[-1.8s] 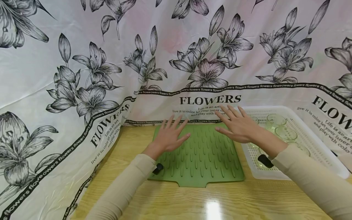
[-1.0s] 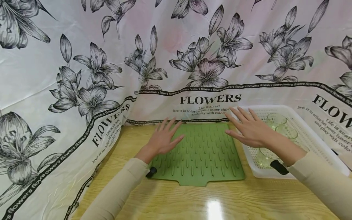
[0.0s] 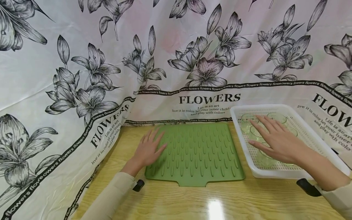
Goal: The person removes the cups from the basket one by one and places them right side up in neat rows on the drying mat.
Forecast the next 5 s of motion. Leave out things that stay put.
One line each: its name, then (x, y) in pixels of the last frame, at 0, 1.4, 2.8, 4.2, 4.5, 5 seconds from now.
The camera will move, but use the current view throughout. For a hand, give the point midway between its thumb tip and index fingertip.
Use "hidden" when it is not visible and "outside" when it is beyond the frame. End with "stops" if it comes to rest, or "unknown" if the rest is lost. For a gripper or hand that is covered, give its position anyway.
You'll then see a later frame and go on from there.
clear green glass cup: (267, 158) (267, 158) (267, 158) (268, 153) (267, 152) (268, 150)
left hand: (168, 137) (158, 149) (158, 154) stops
right hand: (253, 130) (267, 141) (267, 146) (268, 150) (266, 149) (266, 147)

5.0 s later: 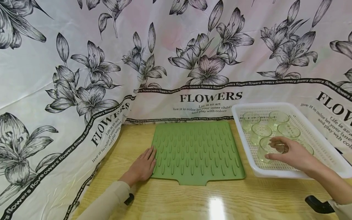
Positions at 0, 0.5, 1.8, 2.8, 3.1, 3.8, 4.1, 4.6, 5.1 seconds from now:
clear green glass cup: (269, 150) (270, 149) (272, 145) (269, 136) (268, 134) (261, 131) (258, 130) (253, 127) (248, 124)
right hand: (268, 147) (268, 146) (272, 141) (269, 133) (267, 131) (260, 128) (257, 126) (253, 124) (247, 121)

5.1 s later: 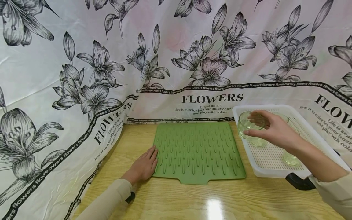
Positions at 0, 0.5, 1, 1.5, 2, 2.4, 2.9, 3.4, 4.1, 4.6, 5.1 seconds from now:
clear green glass cup: (250, 125) (245, 124) (239, 122) (231, 121) (223, 121) (215, 122) (207, 121) (202, 122) (197, 124) (192, 123) (187, 126)
right hand: (249, 122) (243, 121) (236, 120) (230, 119) (221, 118) (215, 119) (206, 120) (201, 122) (197, 122) (192, 121) (186, 123)

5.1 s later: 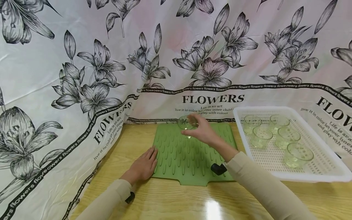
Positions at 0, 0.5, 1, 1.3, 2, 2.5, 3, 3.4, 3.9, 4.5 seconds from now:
clear green glass cup: (188, 126) (184, 129) (181, 132) (180, 134) (177, 137) (175, 138) stops
right hand: (187, 123) (184, 126) (181, 129) (179, 131) (177, 132) (176, 133) (175, 134) (176, 134) (179, 134) (185, 132)

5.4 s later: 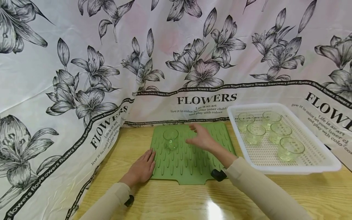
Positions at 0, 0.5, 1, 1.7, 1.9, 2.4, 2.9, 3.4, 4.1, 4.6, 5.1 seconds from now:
right hand: (190, 133) (196, 138) (210, 140) (234, 140) (240, 140) (262, 139) (281, 136) (295, 137) (301, 138) (294, 141) (291, 143)

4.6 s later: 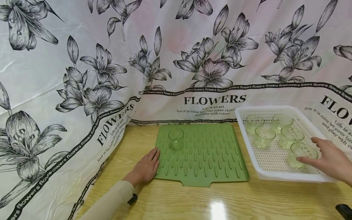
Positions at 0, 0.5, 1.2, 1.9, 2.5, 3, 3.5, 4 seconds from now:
clear green glass cup: (301, 155) (301, 155) (302, 156) (301, 156) (302, 153) (303, 151) (305, 150) (302, 146)
right hand: (307, 147) (303, 148) (301, 149) (301, 150) (301, 147) (302, 146) (306, 143) (302, 141)

